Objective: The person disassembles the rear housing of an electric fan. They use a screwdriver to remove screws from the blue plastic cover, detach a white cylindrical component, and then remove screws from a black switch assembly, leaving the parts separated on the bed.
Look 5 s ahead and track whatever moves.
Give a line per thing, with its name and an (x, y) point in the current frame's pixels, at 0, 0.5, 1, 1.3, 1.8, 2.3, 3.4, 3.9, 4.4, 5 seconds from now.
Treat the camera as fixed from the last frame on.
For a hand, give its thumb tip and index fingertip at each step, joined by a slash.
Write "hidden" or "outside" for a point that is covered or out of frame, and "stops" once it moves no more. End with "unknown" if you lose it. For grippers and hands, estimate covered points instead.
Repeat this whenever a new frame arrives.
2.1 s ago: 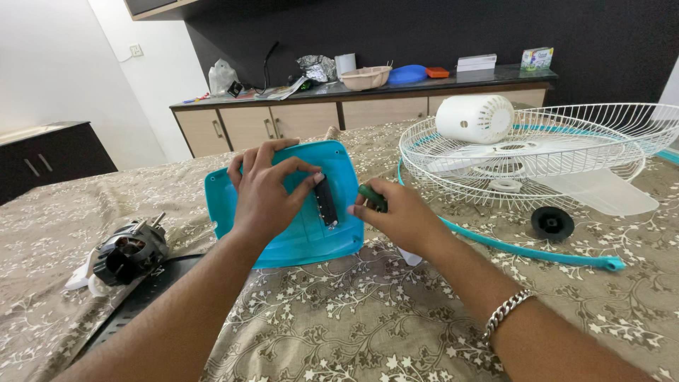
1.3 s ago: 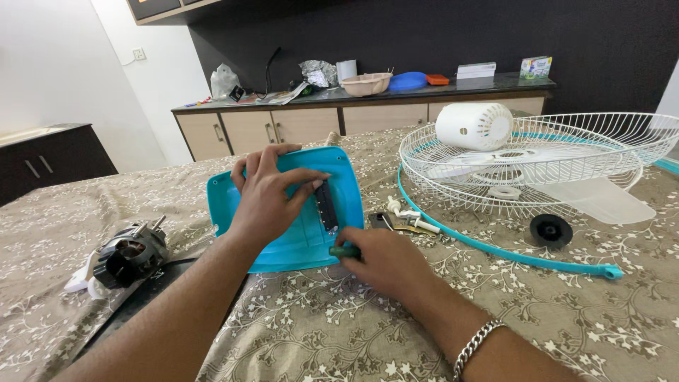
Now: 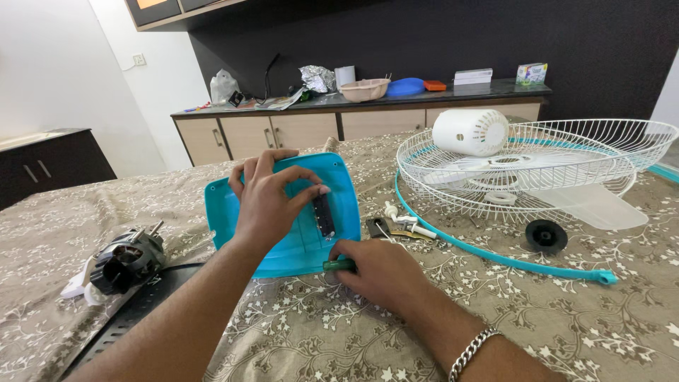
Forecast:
green-handled screwdriver: (342, 265) (340, 268) (340, 272) (341, 272) (368, 237) (365, 240) (348, 254) (340, 247) stops
left hand: (323, 193)/(314, 186) (256, 236)/(243, 235) (216, 287)/(208, 276) (214, 275)/(200, 256) (317, 261)/(289, 217) (328, 229)/(321, 229) (322, 236)/(316, 222) (325, 239)/(315, 219) stops
right hand: (337, 277)/(337, 259) (338, 279)/(336, 262) (334, 284)/(332, 267) (334, 282)/(330, 267) (336, 230)/(355, 238) (347, 234)/(348, 229) (348, 241)/(333, 249) (341, 248)/(338, 258) (343, 248)/(342, 255) (342, 245)/(342, 252)

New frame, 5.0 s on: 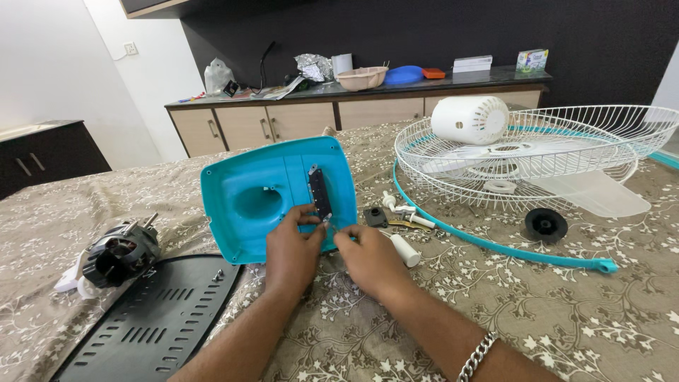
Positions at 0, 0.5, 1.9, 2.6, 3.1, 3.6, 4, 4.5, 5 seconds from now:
left hand: (324, 226)/(310, 209) (322, 226)/(311, 209) (323, 227)/(310, 207) (324, 227)/(311, 208) (322, 230)/(305, 211) (326, 224)/(323, 216) stops
right hand: (339, 235)/(339, 241) (334, 240)/(332, 248) (334, 241)/(328, 249) (333, 237)/(347, 230) (321, 245)/(328, 238) (335, 239)/(333, 235) (329, 234)/(329, 222) (317, 247)/(319, 234) (323, 235)/(326, 218)

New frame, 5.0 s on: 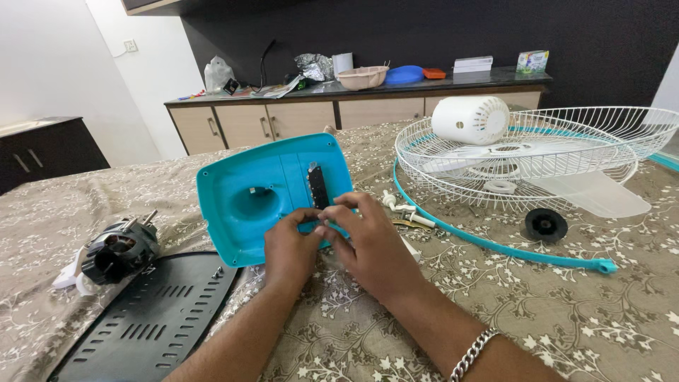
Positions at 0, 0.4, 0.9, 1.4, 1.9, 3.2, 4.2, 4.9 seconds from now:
green-handled screwdriver: (332, 225) (336, 223) (337, 216) (337, 218) (341, 217) (336, 216) (334, 222) (348, 210)
right hand: (323, 232)/(326, 215) (325, 229)/(331, 213) (339, 224)/(339, 214) (336, 228)/(335, 220) (341, 227)/(339, 222) (332, 230)/(327, 216) (335, 238)/(321, 225) (334, 217)/(334, 191)

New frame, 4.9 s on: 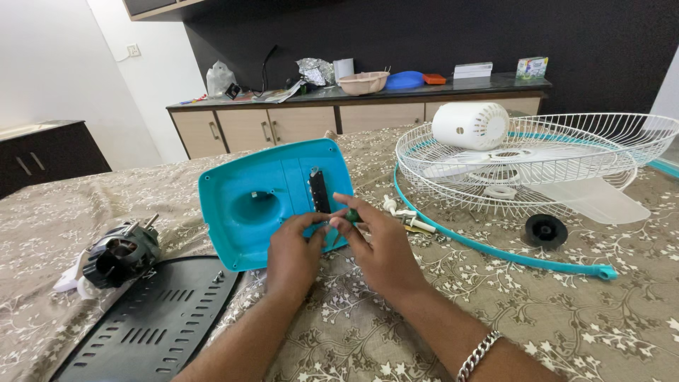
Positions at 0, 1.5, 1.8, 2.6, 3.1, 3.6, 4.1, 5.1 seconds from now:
green-handled screwdriver: (349, 215) (352, 229) (348, 221) (339, 216) (341, 218) (342, 216) (333, 225) (355, 194)
left hand: (327, 226)/(326, 217) (327, 240)/(328, 231) (331, 232)/(326, 223) (327, 226)/(323, 218) (324, 227)/(325, 217) (328, 222)/(324, 217) (243, 258)/(237, 259) (243, 241)/(241, 244)
right hand: (335, 223)/(335, 196) (348, 232)/(345, 222) (341, 227)/(345, 215) (337, 220)/(339, 208) (336, 223)/(335, 213) (335, 218)/(338, 207) (328, 228)/(329, 218) (348, 195)/(353, 194)

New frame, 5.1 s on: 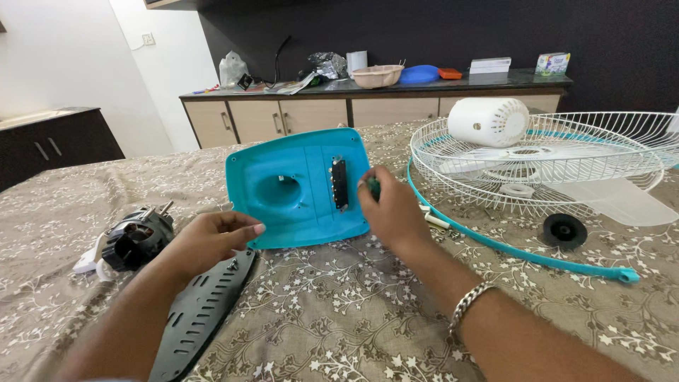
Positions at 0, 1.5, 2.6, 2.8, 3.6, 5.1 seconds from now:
green-handled screwdriver: (372, 187) (394, 219) (431, 240) stops
white cylindrical capacitor with wires: hidden (351, 256) (372, 268) hidden hidden hidden
left hand: (258, 230)/(255, 233) (329, 225)/(322, 216) (315, 221)/(321, 220) (327, 230)/(333, 221) (325, 227)/(333, 232) (335, 229)/(339, 213)
right hand: (364, 189)/(368, 188) (394, 231)/(392, 206) (343, 220)/(336, 232) (339, 233)/(345, 239) (340, 230)/(343, 234) (346, 221)/(346, 225)

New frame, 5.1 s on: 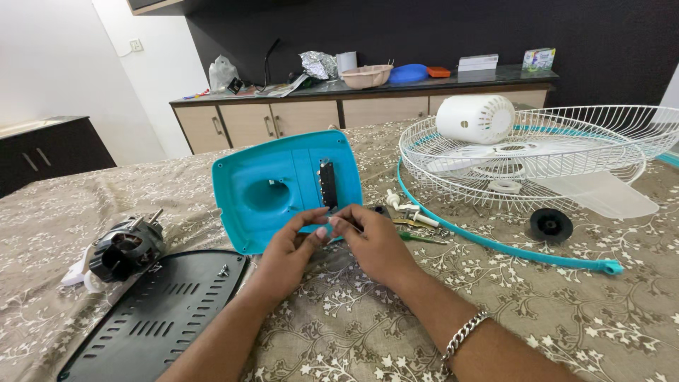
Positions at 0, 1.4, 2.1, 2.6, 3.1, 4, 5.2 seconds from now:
white cylindrical capacitor with wires: hidden hidden (348, 250) (363, 245) (366, 266) hidden (309, 253)
left hand: (324, 230)/(328, 214) (320, 232)/(325, 225) (308, 225)/(316, 227) (325, 233)/(329, 234) (318, 228)/(322, 232) (319, 229)/(325, 241) (273, 212)/(278, 215)
right hand: (335, 222)/(335, 226) (331, 229)/(331, 225) (328, 227)/(328, 233) (348, 205)/(343, 210) (330, 227)/(331, 225) (332, 235)/(334, 227) (359, 207)/(360, 204)

